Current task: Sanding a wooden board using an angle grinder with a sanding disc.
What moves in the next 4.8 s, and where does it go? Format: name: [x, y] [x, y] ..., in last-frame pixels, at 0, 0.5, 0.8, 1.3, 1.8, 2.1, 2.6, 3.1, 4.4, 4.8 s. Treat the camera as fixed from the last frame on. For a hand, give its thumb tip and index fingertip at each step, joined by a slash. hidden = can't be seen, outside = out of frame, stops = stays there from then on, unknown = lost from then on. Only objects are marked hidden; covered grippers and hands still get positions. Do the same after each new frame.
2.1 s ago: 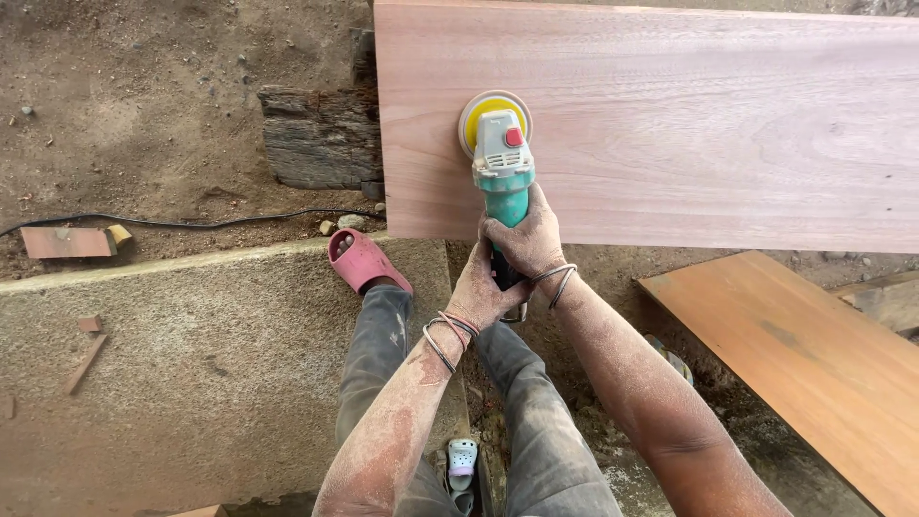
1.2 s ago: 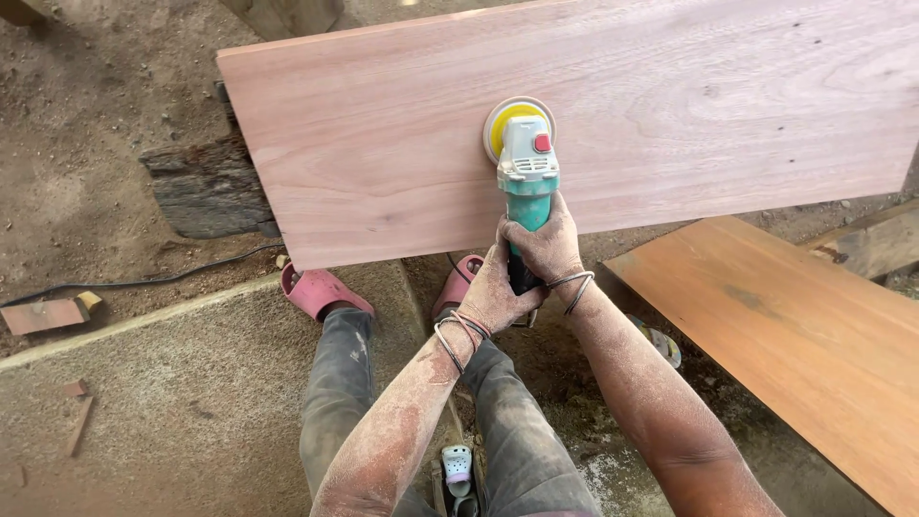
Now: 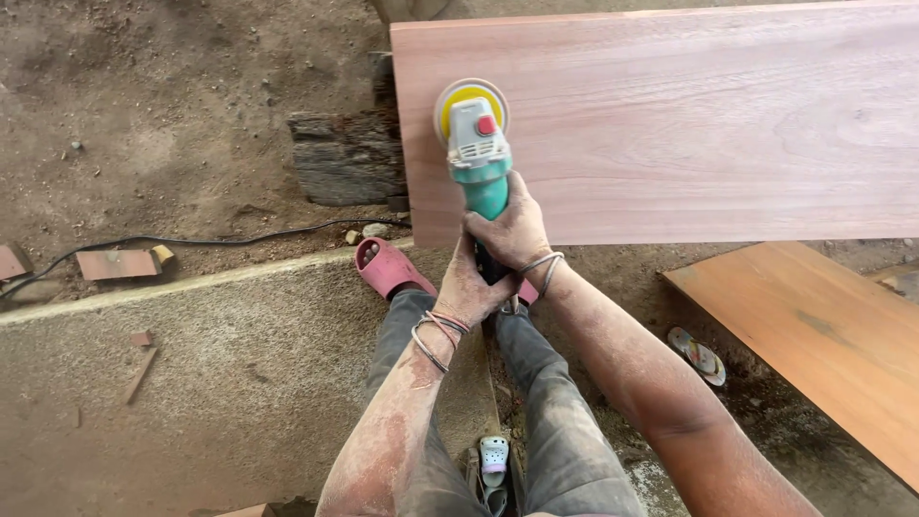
teal angle grinder with yellow sanding disc: [478, 165] [444, 168] [469, 166] [437, 165] [471, 168] [500, 174] [557, 174] [631, 174] [492, 151] [437, 148]
left hand: [522, 278]/[485, 221] [490, 273]/[453, 219] [509, 277]/[475, 220] [489, 273]/[451, 220] [516, 277]/[478, 223] [544, 284]/[502, 225] [588, 288]/[552, 228] [651, 289]/[613, 221] [532, 266]/[493, 207] [490, 260]/[450, 208]
right hand: [469, 215]/[493, 179] [436, 216]/[458, 182] [456, 215]/[480, 181] [430, 214]/[453, 174] [459, 217]/[482, 184] [486, 222]/[509, 191] [542, 221]/[564, 194] [607, 219]/[631, 190] [481, 201]/[506, 168] [429, 200]/[454, 161]

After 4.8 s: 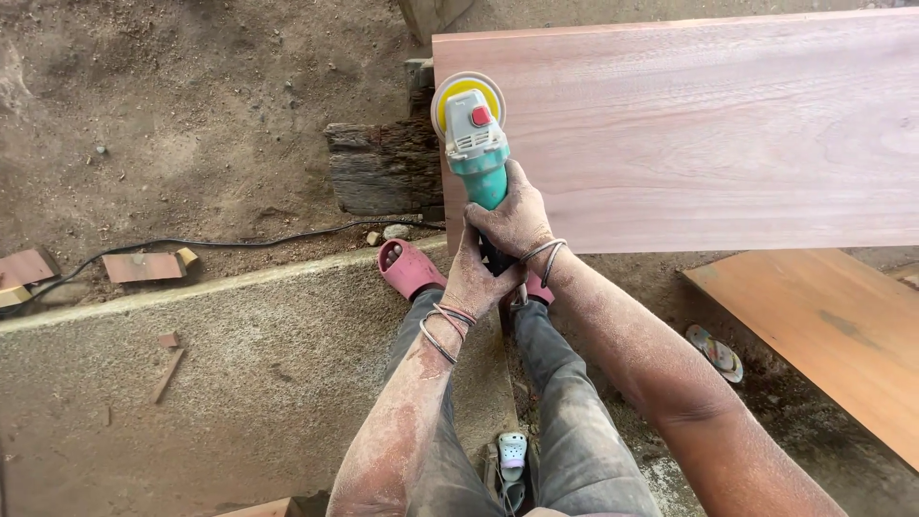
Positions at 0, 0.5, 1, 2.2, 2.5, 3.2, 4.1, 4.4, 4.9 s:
teal angle grinder with yellow sanding disc: [477, 155] [498, 157] [538, 160] [665, 166] [699, 166] [777, 174] [536, 147] [474, 142] [499, 138]
left hand: [529, 268]/[487, 214] [544, 270]/[502, 216] [576, 273]/[535, 216] [687, 285]/[647, 220] [712, 287]/[670, 215] [760, 295]/[728, 211] [566, 266]/[531, 205] [520, 259]/[479, 203] [534, 257]/[497, 199]
right hand: [469, 208]/[493, 168] [488, 210]/[512, 173] [524, 211]/[549, 180] [641, 212]/[664, 182] [673, 213]/[697, 183] [743, 216]/[766, 188] [520, 195]/[546, 161] [464, 194]/[488, 160] [483, 191]/[508, 156]

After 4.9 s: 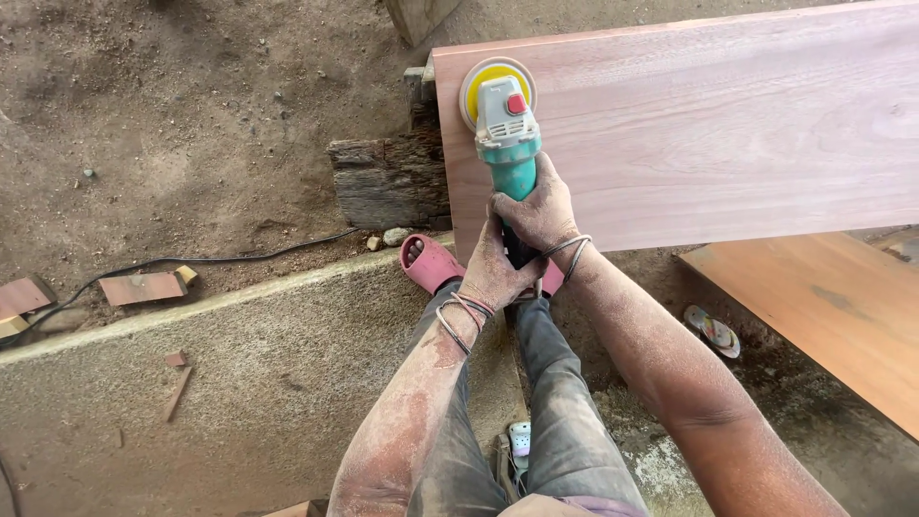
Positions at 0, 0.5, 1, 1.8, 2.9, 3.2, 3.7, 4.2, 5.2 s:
teal angle grinder with yellow sanding disc: [507, 144] [481, 149] [515, 152] [579, 152] [690, 143] [731, 145] [793, 149] [723, 157] [496, 166]
left hand: [548, 259]/[507, 202] [532, 262]/[492, 210] [558, 265]/[518, 213] [617, 266]/[577, 210] [715, 263]/[668, 197] [740, 266]/[702, 196] [775, 271]/[739, 188] [722, 281]/[686, 208] [549, 271]/[505, 220]
right hand: [494, 197]/[516, 161] [475, 203]/[494, 166] [504, 204]/[523, 169] [565, 201]/[587, 171] [668, 195]/[689, 164] [706, 194]/[725, 162] [759, 194]/[778, 166] [691, 204]/[714, 172] [492, 217]/[511, 182]

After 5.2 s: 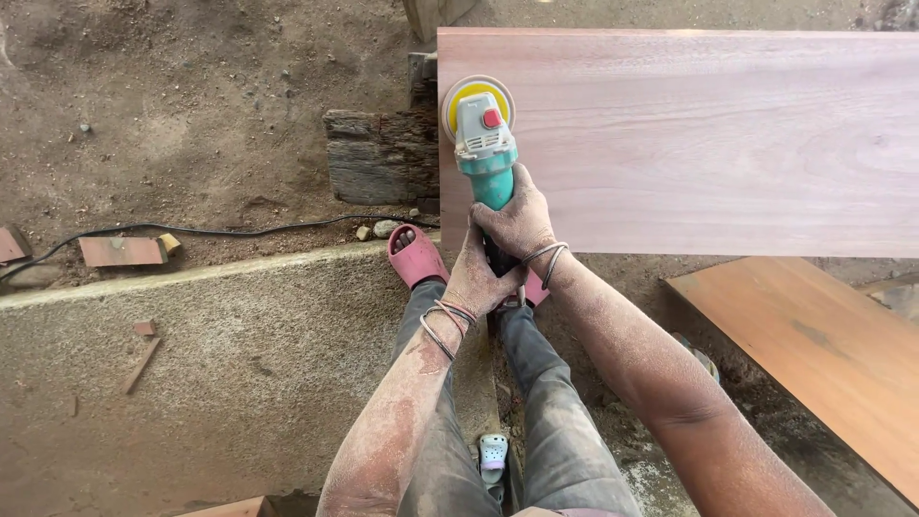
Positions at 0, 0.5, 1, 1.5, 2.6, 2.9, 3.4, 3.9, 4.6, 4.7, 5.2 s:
teal angle grinder with yellow sanding disc: [485, 157] [540, 163] [618, 164] [699, 169] [570, 190] [485, 182] [482, 180] [521, 183] [612, 185] [626, 185] [712, 195]
left hand: [528, 266]/[490, 213] [572, 277]/[532, 214] [637, 282]/[602, 213] [693, 289]/[661, 213] [596, 305]/[560, 236] [525, 293]/[484, 233] [523, 290]/[480, 229] [558, 294]/[515, 230] [629, 299]/[595, 229] [640, 299]/[605, 226] [699, 311]/[670, 231]
right hand: [476, 207]/[500, 175] [523, 211]/[547, 181] [594, 211]/[618, 184] [672, 213]/[694, 187] [550, 233]/[577, 199] [474, 230]/[498, 192] [472, 230]/[495, 192] [506, 231]/[529, 197] [588, 229]/[612, 199] [602, 229]/[626, 200] [680, 236]/[701, 211]

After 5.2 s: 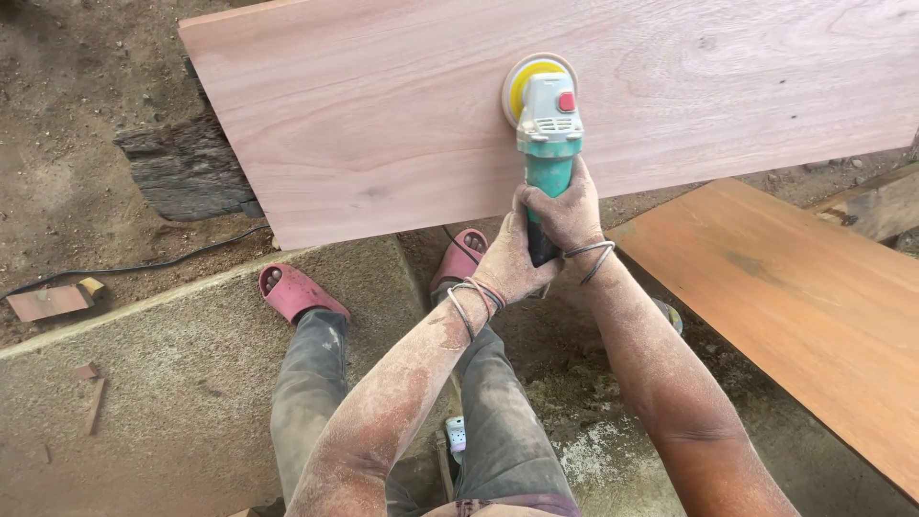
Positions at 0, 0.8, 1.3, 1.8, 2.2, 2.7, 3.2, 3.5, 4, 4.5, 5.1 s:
teal angle grinder with yellow sanding disc: [549, 139] [407, 176] [299, 188] [318, 185] [365, 183] [453, 175] [548, 160] [591, 156] [657, 151] [577, 134] [289, 97]
left hand: [562, 266]/[521, 186] [444, 290]/[408, 223] [362, 288]/[321, 238] [378, 286]/[332, 230] [420, 286]/[376, 229] [495, 283]/[454, 223] [569, 277]/[522, 202] [603, 272]/[562, 196] [648, 274]/[610, 190] [574, 263]/[536, 177] [351, 222]/[297, 156]
right hand: [523, 190]/[546, 158] [395, 222]/[419, 184] [301, 239]/[319, 194] [317, 235]/[337, 193] [360, 232]/[381, 190] [441, 222]/[463, 186] [527, 207]/[549, 174] [568, 201]/[587, 170] [625, 195]/[647, 168] [543, 180]/[567, 149] [285, 155]/[309, 117]

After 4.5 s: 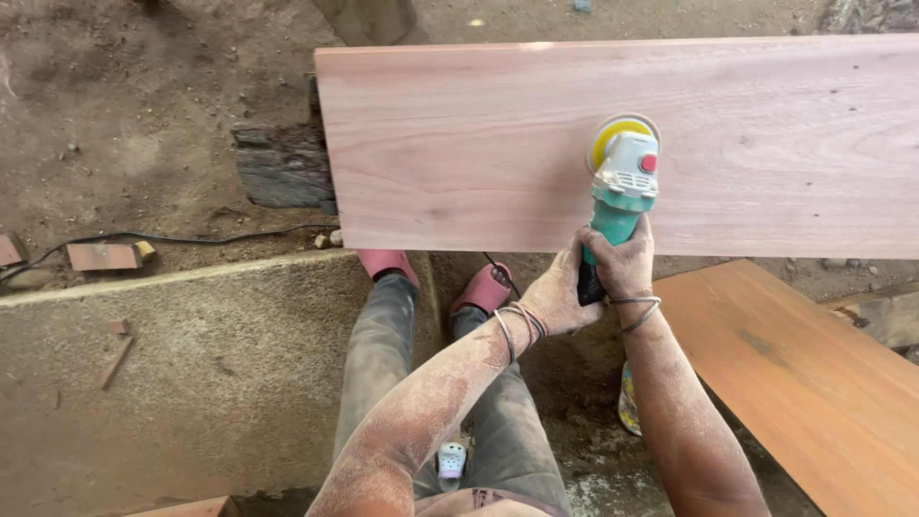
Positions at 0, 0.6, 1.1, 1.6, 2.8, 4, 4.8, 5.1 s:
teal angle grinder with yellow sanding disc: [623, 194] [385, 120] [362, 113] [373, 117] [483, 127] [650, 127] [639, 135] [456, 124]
left hand: [602, 306]/[579, 224] [413, 233]/[378, 169] [395, 225]/[366, 174] [404, 229]/[372, 172] [509, 239]/[474, 176] [643, 249]/[606, 167] [622, 258]/[591, 177] [489, 235]/[455, 179]
right hand: [586, 228]/[612, 205] [369, 166]/[395, 139] [349, 161]/[374, 135] [359, 167]/[386, 140] [465, 175]/[488, 146] [616, 170]/[639, 149] [601, 177]/[626, 153] [441, 172]/[467, 139]

